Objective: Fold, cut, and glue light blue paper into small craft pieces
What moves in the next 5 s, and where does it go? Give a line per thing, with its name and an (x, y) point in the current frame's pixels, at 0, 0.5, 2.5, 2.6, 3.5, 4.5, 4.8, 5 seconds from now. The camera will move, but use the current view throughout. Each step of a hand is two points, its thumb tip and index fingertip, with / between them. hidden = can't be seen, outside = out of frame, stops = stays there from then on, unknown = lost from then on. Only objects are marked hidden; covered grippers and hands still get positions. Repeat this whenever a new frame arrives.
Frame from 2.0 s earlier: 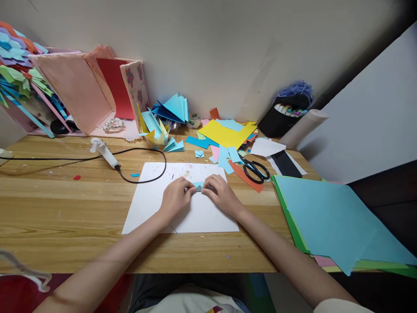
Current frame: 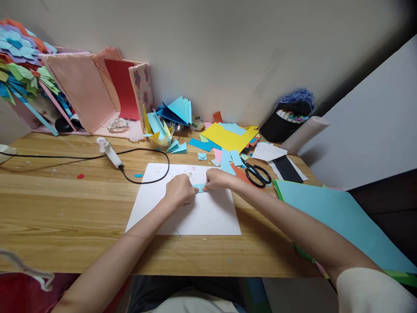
left hand: (196, 190)/(190, 192) (198, 190)/(195, 192) (194, 188)/(190, 192) (195, 187)/(191, 188) (203, 187)/(201, 178) (202, 180)/(205, 187) stops

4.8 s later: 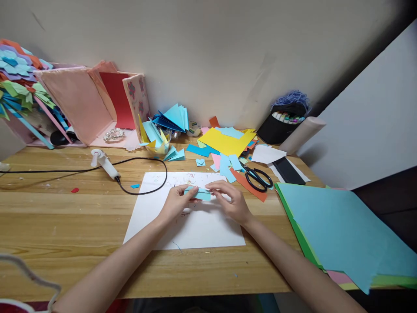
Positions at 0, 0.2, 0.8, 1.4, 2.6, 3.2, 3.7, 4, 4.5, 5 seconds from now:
small light blue folded paper: (199, 194) (199, 195) (200, 199) (201, 201) (201, 201) (200, 202) (201, 204) (203, 202) stops
left hand: (201, 187)/(202, 193) (203, 190)/(204, 193) (204, 195)/(206, 195) (207, 197)/(206, 198) (207, 196)/(207, 199) (206, 196)/(205, 200) (208, 200)/(205, 201) (209, 197)/(207, 201) (203, 199)/(207, 195) (201, 196)/(206, 198)
right hand: (215, 193)/(206, 191) (211, 195)/(206, 191) (214, 200)/(206, 196) (213, 199)/(209, 200) (211, 199)/(207, 201) (208, 197)/(210, 205) (207, 197)/(209, 205) (209, 195)/(211, 203) (209, 197)/(212, 204) (206, 195)/(206, 196)

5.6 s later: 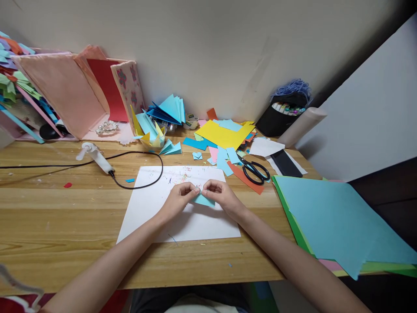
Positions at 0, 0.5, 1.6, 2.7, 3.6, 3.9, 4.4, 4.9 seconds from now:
small light blue folded paper: (203, 199) (199, 196) (200, 203) (196, 195) (200, 193) (199, 195) (199, 204) (199, 211)
left hand: (201, 189)/(197, 198) (199, 187)/(194, 194) (203, 196)/(202, 202) (199, 190)/(198, 194) (200, 186)/(200, 197) (199, 185)/(188, 201) (200, 198)/(197, 203) (200, 202)/(197, 210)
right hand: (202, 191)/(204, 193) (202, 191)/(204, 193) (204, 199)/(205, 202) (203, 193)/(203, 192) (202, 189)/(202, 189) (204, 190)/(203, 190) (201, 198)/(199, 198) (199, 205)/(198, 207)

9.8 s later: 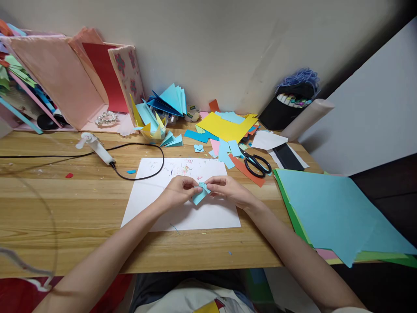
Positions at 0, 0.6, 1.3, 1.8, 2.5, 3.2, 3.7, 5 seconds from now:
small light blue folded paper: (201, 193) (199, 193) (200, 190) (200, 191) (201, 175) (203, 183) stops
left hand: (205, 189)/(201, 195) (204, 187)/(201, 196) (204, 184)/(202, 189) (203, 184)/(200, 189) (202, 179)/(200, 177) (207, 182)/(207, 184) (206, 184)/(205, 187) (205, 184)/(207, 185)
right hand: (207, 186)/(204, 188) (204, 191)/(206, 193) (204, 183)/(206, 188) (204, 186)/(203, 185) (205, 178)/(206, 179) (209, 181)/(203, 180) (211, 187)/(198, 183) (205, 180)/(204, 180)

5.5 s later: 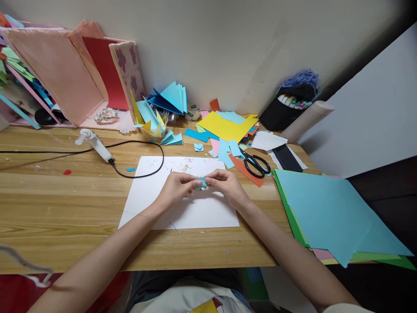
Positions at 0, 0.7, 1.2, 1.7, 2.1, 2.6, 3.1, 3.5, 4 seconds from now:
small light blue folded paper: (202, 183) (200, 182) (204, 182) (200, 177) (201, 182) (201, 186) (201, 188) (198, 179) (152, 157)
left hand: (202, 181)/(204, 183) (203, 181)/(202, 183) (203, 183)/(203, 186) (205, 180)/(199, 185) (206, 183)/(201, 190) (204, 185)/(202, 193) (200, 185)/(199, 196) (198, 172)/(203, 183) (153, 162)/(157, 162)
right hand: (206, 180)/(206, 179) (202, 186)/(206, 184) (205, 183)/(204, 184) (214, 178)/(206, 173) (207, 178)/(206, 182) (204, 182)/(203, 185) (205, 181)/(204, 185) (208, 185)/(201, 182) (163, 159)/(162, 157)

